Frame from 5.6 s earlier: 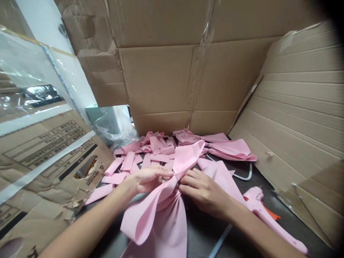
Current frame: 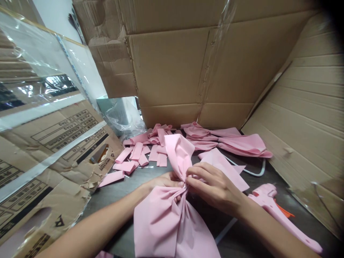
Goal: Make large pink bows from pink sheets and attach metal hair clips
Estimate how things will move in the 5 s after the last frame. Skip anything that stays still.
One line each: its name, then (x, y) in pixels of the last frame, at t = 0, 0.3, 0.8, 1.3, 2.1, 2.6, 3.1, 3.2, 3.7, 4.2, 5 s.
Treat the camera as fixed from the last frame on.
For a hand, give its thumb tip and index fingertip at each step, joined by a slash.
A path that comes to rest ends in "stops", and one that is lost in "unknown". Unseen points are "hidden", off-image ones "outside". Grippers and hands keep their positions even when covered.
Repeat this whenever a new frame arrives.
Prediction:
pink folded bow loops: (180, 186) (183, 187) (186, 184) (187, 185) (186, 183) (184, 185) (183, 186) (181, 183) (190, 185) stops
thin silver twist tie: (149, 167) (149, 167) (149, 167) (149, 167) (149, 167) (147, 167) (161, 171) (164, 172) (187, 178) (190, 182) (190, 181)
left hand: (183, 182)/(187, 179) (186, 189)/(189, 177) (188, 186)/(189, 178) stops
right hand: (193, 184)/(185, 185) (195, 181)/(184, 180) (192, 180)/(184, 180) (196, 176)/(189, 176) (195, 178)/(191, 179) (150, 168)/(150, 167) (159, 161)/(153, 161) (164, 156)/(158, 158) (197, 180)/(201, 181) (195, 184)/(200, 184) (192, 181)/(202, 184)

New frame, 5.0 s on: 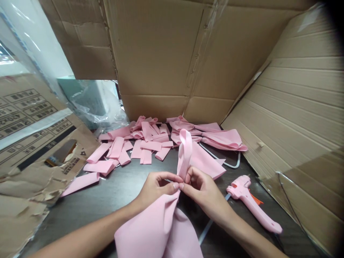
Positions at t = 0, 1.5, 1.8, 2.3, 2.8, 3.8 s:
pink folded bow loops: (178, 186) (175, 188) (176, 188) (176, 191) (177, 197) (179, 202)
pink gathered bow tail sheet: (180, 206) (178, 206) (179, 206) (178, 213) (179, 224) (179, 233)
left hand: (183, 187)/(182, 183) (179, 186)/(177, 182) (179, 188)/(178, 182) (180, 194)/(182, 189) (177, 205)/(183, 197) (178, 209)/(183, 202)
right hand: (179, 182)/(188, 184) (191, 169)/(190, 177) (181, 190)/(184, 197) (190, 198)/(176, 193) (184, 206)/(171, 198) (183, 201)/(176, 204)

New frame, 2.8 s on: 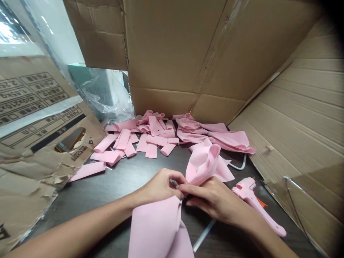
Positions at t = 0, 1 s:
pink gathered bow tail sheet: (183, 216) (183, 225)
right hand: (188, 200)/(176, 191) (187, 196)/(180, 198)

